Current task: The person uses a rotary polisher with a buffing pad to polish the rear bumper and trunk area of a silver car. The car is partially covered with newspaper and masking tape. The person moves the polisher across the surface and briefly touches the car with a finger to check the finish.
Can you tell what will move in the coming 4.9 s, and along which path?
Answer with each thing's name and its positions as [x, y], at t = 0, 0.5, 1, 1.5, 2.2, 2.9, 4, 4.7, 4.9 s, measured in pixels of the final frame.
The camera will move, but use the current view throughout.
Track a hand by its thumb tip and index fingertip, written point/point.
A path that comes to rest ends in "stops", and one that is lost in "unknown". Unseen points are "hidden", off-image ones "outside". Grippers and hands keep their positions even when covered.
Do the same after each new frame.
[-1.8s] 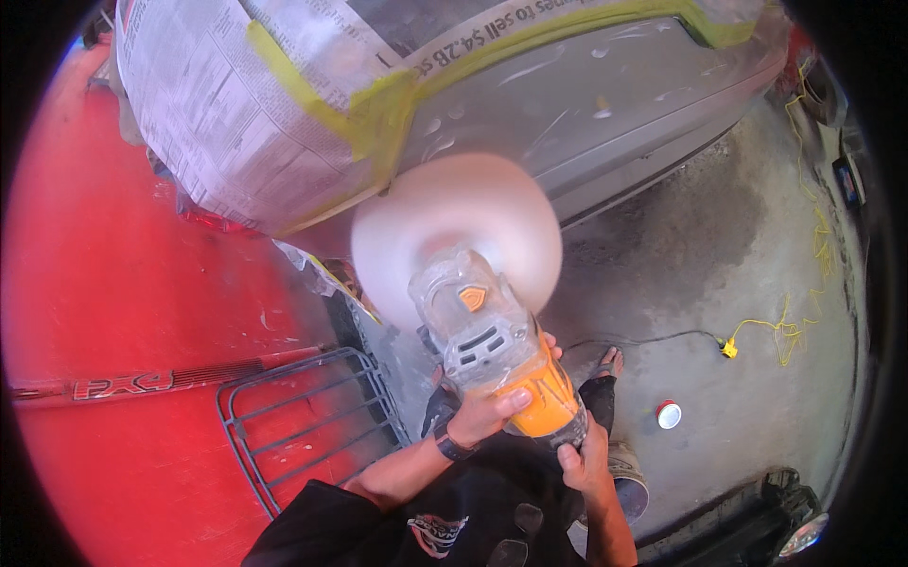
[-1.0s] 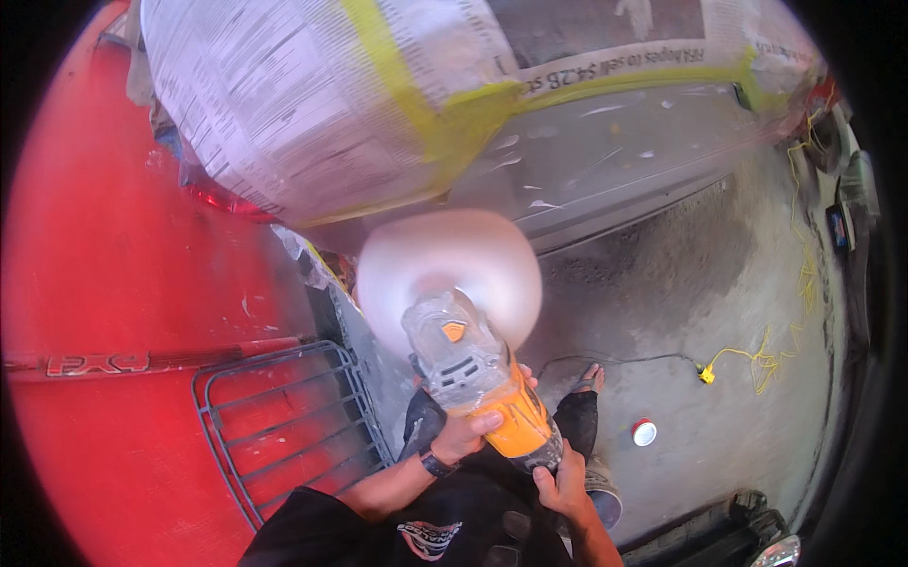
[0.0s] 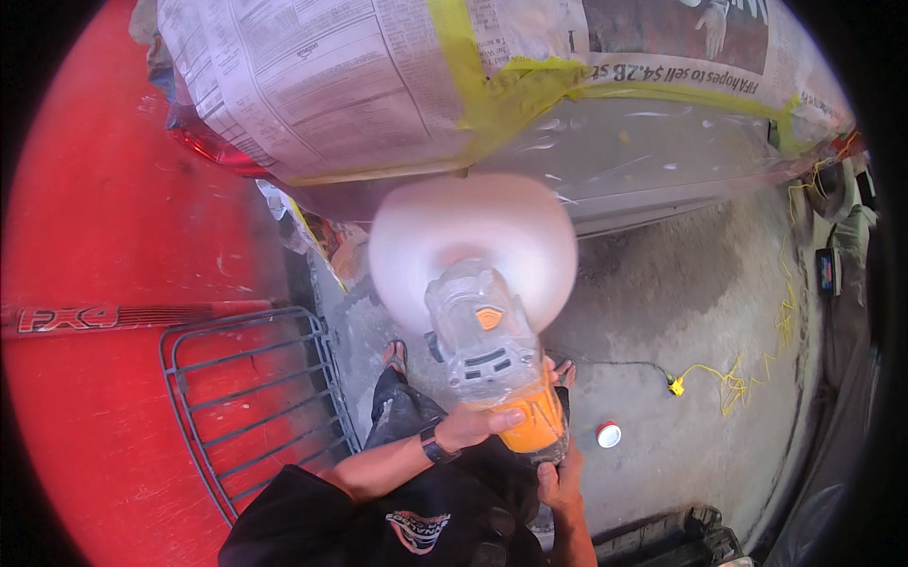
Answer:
orange and gray rotary polisher with buffing pad: [485, 326] [471, 323] [429, 322] [441, 317] [467, 326] [527, 316] [545, 316] [596, 309] [565, 314]
left hand: [521, 418]/[535, 349] [500, 419]/[522, 346] [445, 412]/[485, 333] [445, 411]/[489, 334] [500, 404]/[510, 352] [564, 430]/[583, 346] [565, 427]/[593, 351] [605, 434]/[638, 346] [598, 434]/[623, 345]
right hand: [538, 462]/[545, 434] [526, 467]/[539, 434] [495, 461]/[533, 429] [506, 465]/[544, 433] [506, 463]/[529, 435] [521, 460]/[553, 432] [535, 463]/[570, 434] [575, 462]/[615, 426] [582, 467]/[619, 435]

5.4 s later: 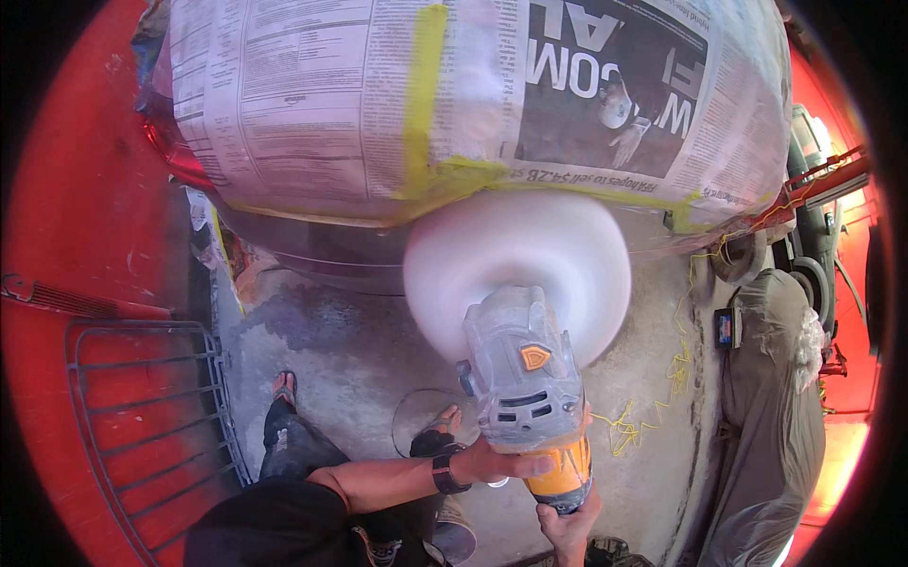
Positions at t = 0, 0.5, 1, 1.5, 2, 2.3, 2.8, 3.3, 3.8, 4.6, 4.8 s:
orange and gray rotary polisher with buffing pad: [526, 359] [528, 354] [575, 327] [468, 334] [451, 326] [487, 323] [537, 326] [462, 329] [519, 334] [510, 322] [603, 312]
left hand: [547, 464]/[573, 408] [561, 456]/[563, 400] [598, 422]/[592, 371] [501, 437]/[503, 385] [476, 431]/[481, 377] [503, 429]/[505, 377] [550, 412]/[551, 370] [479, 427]/[482, 381] [531, 406]/[530, 373] [522, 397]/[523, 367] [612, 370]/[606, 346]
right hand: [537, 505]/[567, 470] [537, 499]/[550, 459] [537, 469]/[522, 450] [455, 475]/[466, 437] [425, 469]/[442, 443] [448, 468]/[460, 435] [465, 456]/[445, 437] [402, 467]/[396, 442] [448, 445]/[429, 445] [452, 445]/[432, 440] [547, 418]/[513, 419]

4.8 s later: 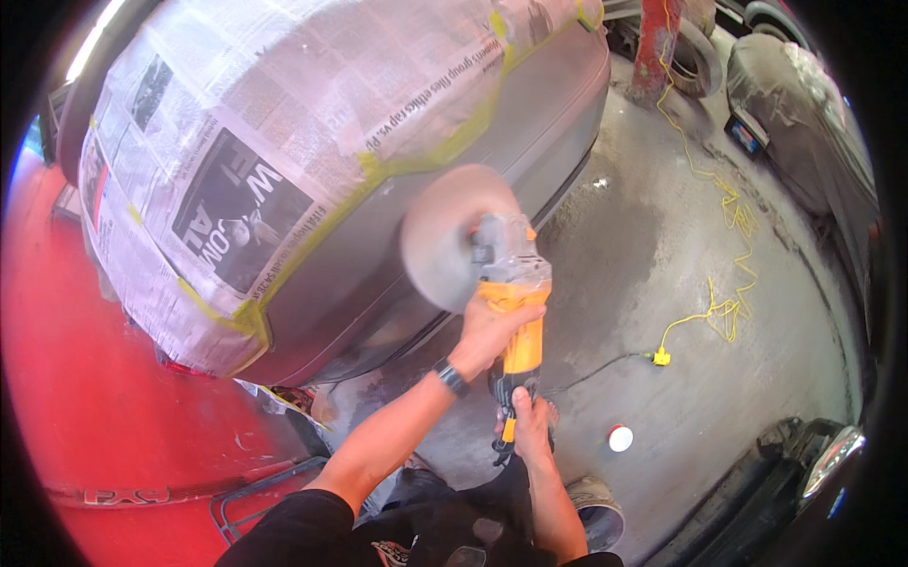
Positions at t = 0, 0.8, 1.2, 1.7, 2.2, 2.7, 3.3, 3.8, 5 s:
orange and gray rotary polisher with buffing pad: [502, 265] [407, 378] [455, 283] [451, 292] [469, 299] [545, 208] [540, 217] [493, 256] [428, 303]
left hand: [540, 310]/[529, 290] [436, 419]/[427, 394] [493, 344]/[480, 307] [495, 349]/[482, 319] [516, 349]/[504, 324] [579, 260]/[568, 239] [574, 268]/[564, 245] [533, 310]/[522, 283] [485, 356]/[470, 326]
right hand: [519, 387]/[503, 401] [448, 466]/[450, 469] [488, 409]/[488, 405] [487, 415]/[484, 415] [512, 412]/[511, 415] [553, 325]/[542, 342] [549, 338]/[542, 353] [515, 380]/[511, 384] [489, 423]/[492, 419]

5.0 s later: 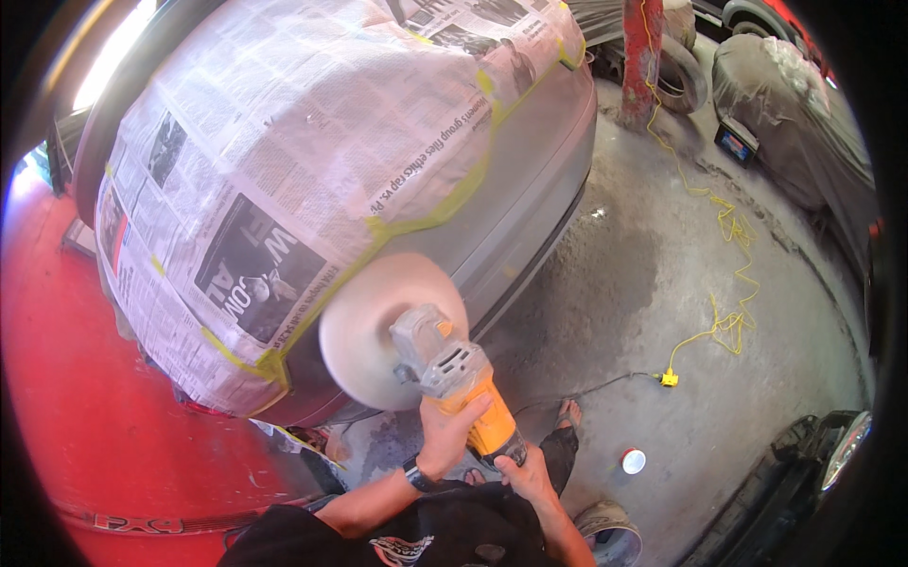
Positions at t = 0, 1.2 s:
right hand: [494, 457]/[498, 453] [477, 464]/[478, 461]

